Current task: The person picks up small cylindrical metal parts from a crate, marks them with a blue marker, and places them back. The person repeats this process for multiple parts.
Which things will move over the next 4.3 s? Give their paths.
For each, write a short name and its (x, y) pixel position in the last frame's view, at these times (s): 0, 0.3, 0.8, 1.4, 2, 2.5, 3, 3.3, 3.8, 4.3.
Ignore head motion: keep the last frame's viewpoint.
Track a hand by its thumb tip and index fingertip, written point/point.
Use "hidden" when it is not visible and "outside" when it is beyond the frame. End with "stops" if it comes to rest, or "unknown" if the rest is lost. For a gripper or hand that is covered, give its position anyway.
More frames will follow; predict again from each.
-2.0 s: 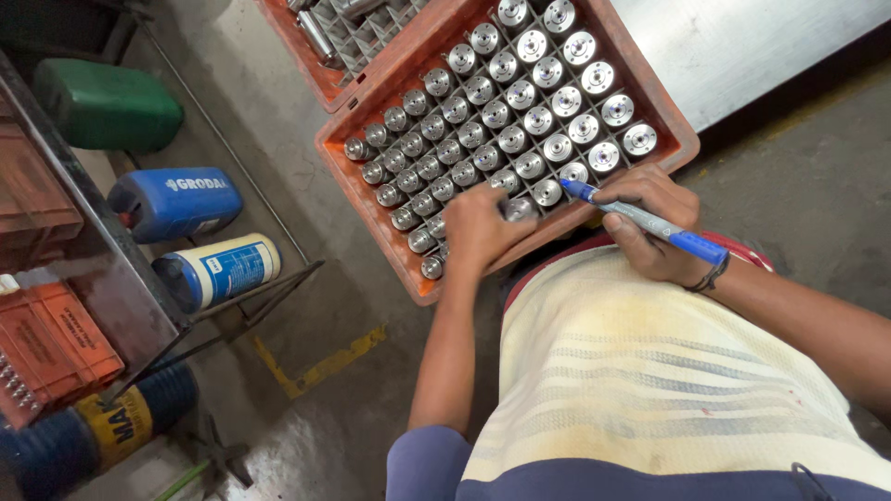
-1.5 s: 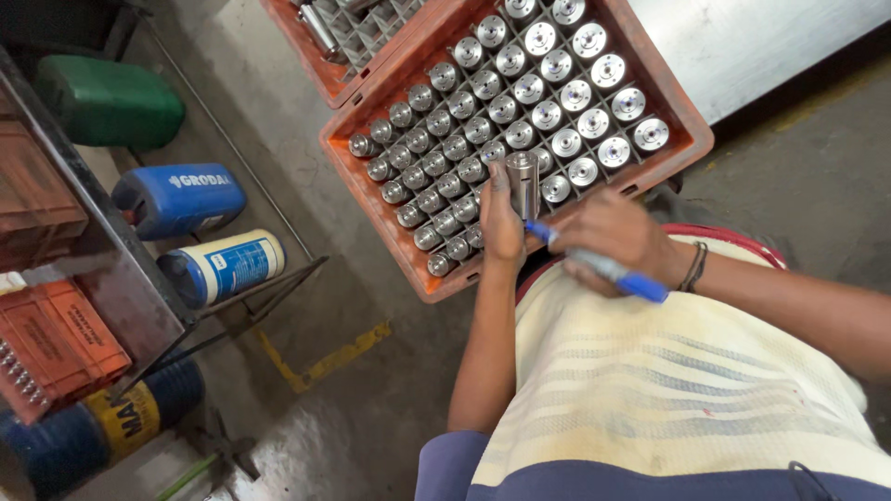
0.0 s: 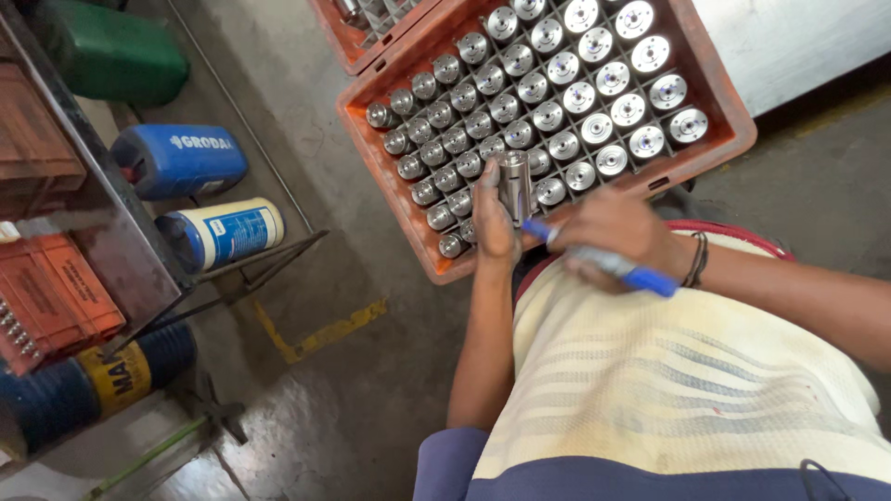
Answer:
blue marker: (600, 259) (608, 243) (621, 225) (567, 272) (589, 236) (584, 228) (559, 271) (558, 263) (572, 238) (574, 229)
cylindrical metal part: (515, 185) (515, 192) (520, 205) stops
cylindrical metal part: hidden hidden (494, 220) (493, 201) (487, 222) (494, 219) stops
left hand: (493, 167)/(514, 159) (506, 173)/(513, 156) (499, 216)/(475, 204) (471, 185)/(494, 170) (476, 214)/(474, 199) (467, 232)/(436, 210) (442, 198)/(473, 188) (457, 206)/(466, 190) (454, 242)/(441, 236) (452, 252)/(436, 242)
right hand: (568, 245)/(561, 231) (570, 247)/(564, 233) (588, 221)/(584, 204) (543, 261)/(536, 248) (553, 239)/(548, 224) (550, 227)/(544, 210) (526, 268)/(516, 257) (529, 271)/(519, 259) (542, 238)/(533, 222) (546, 229)/(537, 215)

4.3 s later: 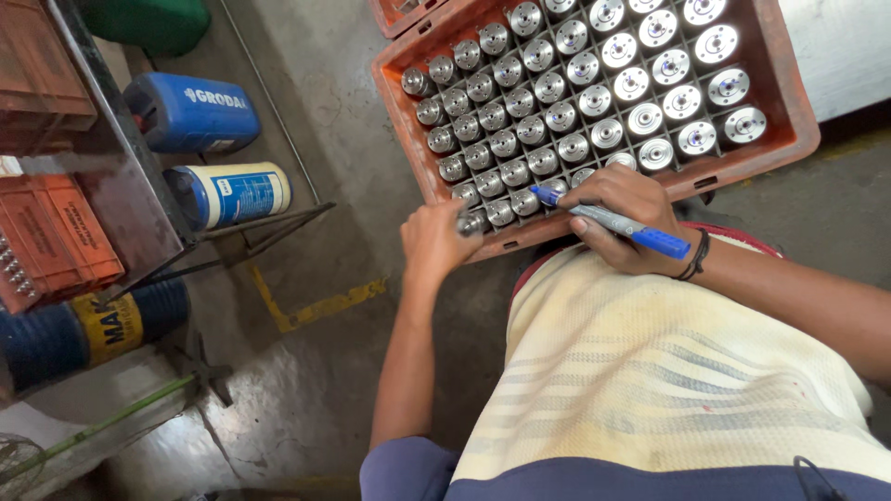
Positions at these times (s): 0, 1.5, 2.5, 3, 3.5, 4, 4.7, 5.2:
blue marker: (610, 221) (606, 228) (587, 241) (596, 232) (608, 225) (579, 256) (592, 236) (620, 215)
cylindrical metal part: (451, 168) (451, 168) (504, 188) (448, 178) hidden hidden hidden hidden
cylindrical metal part: (476, 157) (476, 157) (476, 157) (476, 157) (476, 157) (485, 173) (490, 178) (484, 169)
left hand: (472, 234)/(457, 222) (464, 222)/(454, 209) (481, 169)/(493, 155) (464, 181)/(440, 163) (483, 169)/(451, 153) (457, 154)/(484, 142) (486, 161)/(482, 147) (507, 149)/(478, 135)
right hand: (579, 218)/(572, 203) (572, 224)/(566, 208) (553, 250)/(545, 235) (565, 230)/(558, 213) (575, 223)/(570, 206) (554, 243)/(547, 230) (564, 231)/(557, 216) (589, 208)/(584, 192)

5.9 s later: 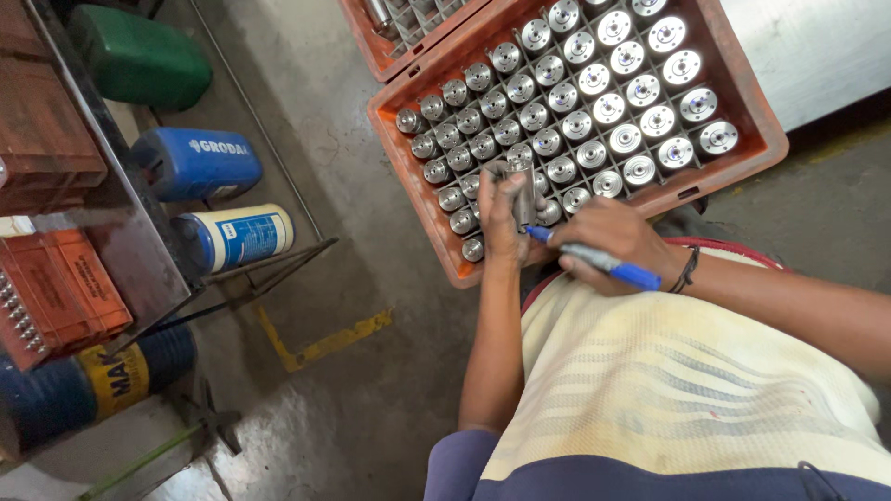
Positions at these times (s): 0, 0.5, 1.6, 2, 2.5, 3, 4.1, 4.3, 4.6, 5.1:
blue marker: (592, 256) (620, 219) (626, 235) (643, 220) (626, 245) (634, 241) (649, 236) (641, 245) (673, 217) (723, 176)
cylindrical metal part: (522, 195) (487, 176) hidden hidden hidden (496, 173) stops
cylindrical metal part: (519, 156) (519, 156) (538, 184) (512, 156) hidden hidden hidden (520, 158) stops
cylindrical metal part: (546, 142) (546, 142) (546, 142) (546, 142) (521, 149) (552, 172) hidden hidden hidden hidden
cylindrical metal part: (576, 125) (576, 125) (576, 125) (576, 125) (576, 125) (576, 125) (560, 149) (572, 157) (574, 159) (573, 129)
left hand: (510, 176)/(514, 169) (501, 182)/(480, 161) (531, 163)/(532, 150) (529, 166)/(507, 143) (511, 141)/(527, 120) (553, 151)/(552, 135) (545, 119)/(563, 107) (555, 124)/(570, 115) (577, 133)/(574, 118) (604, 133)/(566, 111)
right hand: (570, 247)/(563, 234) (588, 214)/(584, 199) (588, 237)/(584, 223) (612, 212)/(608, 195) (601, 230)/(597, 214) (604, 227)/(602, 211) (623, 220)/(623, 203) (620, 224)/(618, 210) (629, 219)/(627, 203) (683, 167)/(684, 148)

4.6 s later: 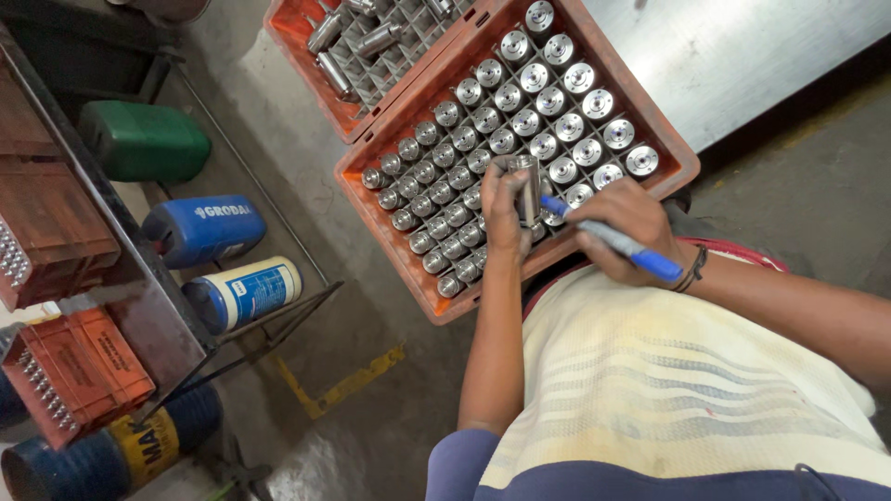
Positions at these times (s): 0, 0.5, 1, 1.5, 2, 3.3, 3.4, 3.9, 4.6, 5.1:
blue marker: (611, 238) (645, 197) (673, 171) (628, 226) (662, 180) (621, 186) (616, 188) (639, 165) (606, 183) (621, 170)
cylindrical metal part: (526, 191) (520, 164) stops
cylindrical metal part: (543, 146) (543, 146) (502, 152) (540, 171) (540, 154) hidden hidden hidden hidden hidden
cylindrical metal part: (525, 122) (525, 122) (525, 122) (525, 122) (525, 122) (528, 152) (533, 156) (522, 130) hidden hidden
cylindrical metal part: (507, 97) (507, 97) (507, 97) (507, 97) (507, 97) (507, 97) (507, 97) (507, 97) (513, 128) (528, 142)
left hand: (523, 169)/(520, 154) (549, 165)/(513, 149) (499, 146)/(498, 137) (514, 147)/(541, 141) (558, 154)/(538, 141) (502, 132)/(527, 125) (519, 131)/(526, 123) (535, 140)/(508, 120) (487, 107)/(509, 95) (521, 122)/(524, 107)
right hand: (574, 244)/(568, 230) (610, 193)/(607, 176) (635, 166)/(628, 153) (597, 213)/(589, 202) (622, 184)/(615, 171) (581, 190)/(575, 179) (584, 190)/(578, 179) (602, 163)/(598, 149) (579, 177)/(573, 162) (583, 185)/(575, 170)

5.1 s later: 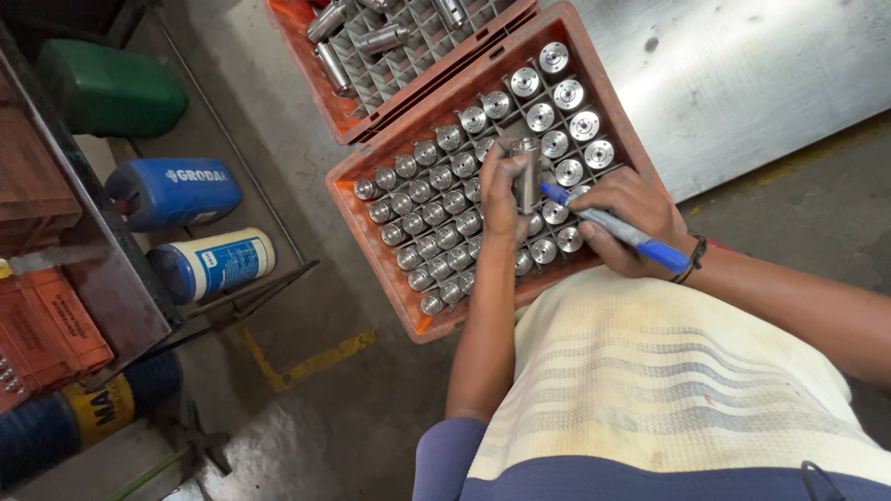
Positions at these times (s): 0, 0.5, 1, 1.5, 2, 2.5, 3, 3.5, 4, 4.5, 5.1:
blue marker: (614, 227) (614, 218) (592, 236) (611, 219) (607, 214) (579, 230) (592, 230) (595, 217) (573, 222) (569, 247) (586, 219)
cylindrical metal part: (526, 175) hidden hidden hidden (513, 131) stops
cylindrical metal part: (494, 104) (494, 104) (505, 152) (523, 167) (496, 104) stops
cylindrical metal part: (472, 120) (472, 120) (472, 120) (472, 120) (472, 122) (499, 165) (511, 178) (474, 118) stops
cylindrical metal part: (448, 138) (448, 138) (448, 138) (448, 138) (448, 138) (448, 138) (448, 138) (450, 137) (498, 174) (489, 186) (449, 135)
left hand: (522, 155)/(526, 137) (516, 121)/(487, 108) (481, 131)/(510, 122) (521, 150)/(524, 132) (499, 127)/(455, 110) (475, 141)/(501, 135) (504, 157)/(506, 144) (469, 144)/(436, 136) (474, 156)/(502, 146) (474, 163)/(483, 148) (465, 173)/(442, 158)
right hand: (575, 234)/(570, 220) (584, 213)/(578, 199) (570, 225)/(564, 213) (574, 228)/(569, 214) (577, 214)/(571, 197) (554, 225)/(547, 213) (559, 231)/(552, 218) (566, 217)/(559, 201) (540, 235)/(532, 223) (543, 239)/(538, 228) (551, 220)/(544, 206)

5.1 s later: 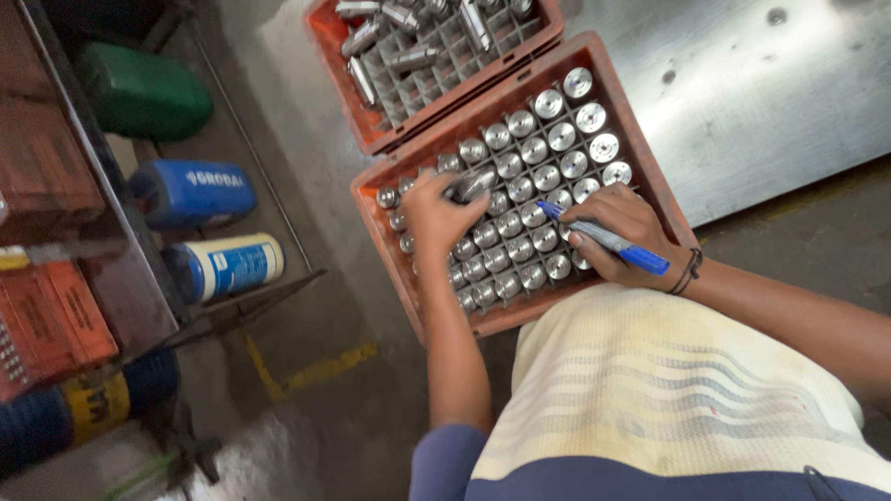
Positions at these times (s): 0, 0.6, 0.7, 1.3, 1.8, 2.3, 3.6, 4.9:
blue marker: (603, 237) (588, 252) (594, 249) (598, 235) (584, 265) (598, 249) (593, 246) (576, 272)
cylindrical metal part: (471, 185) (514, 207) (516, 206) (498, 191) (483, 178) (483, 178) (483, 178) hidden
cylindrical metal part: (508, 164) (508, 164) (508, 164) (508, 164) (517, 192) (501, 177) (510, 164) (510, 164)
left hand: (485, 188)/(463, 173) (501, 181)/(511, 169) (511, 185)/(509, 170) (522, 174)/(488, 161) (492, 170)/(519, 162) (503, 171)/(496, 164) (494, 176)/(518, 172) (480, 198)/(492, 181)
right hand: (569, 236)/(563, 221) (562, 253)/(554, 244) (561, 254)/(554, 244) (569, 234)/(565, 219) (562, 248)/(556, 239) (569, 245)/(562, 231) (561, 259)/(554, 247) (553, 259)/(547, 249)

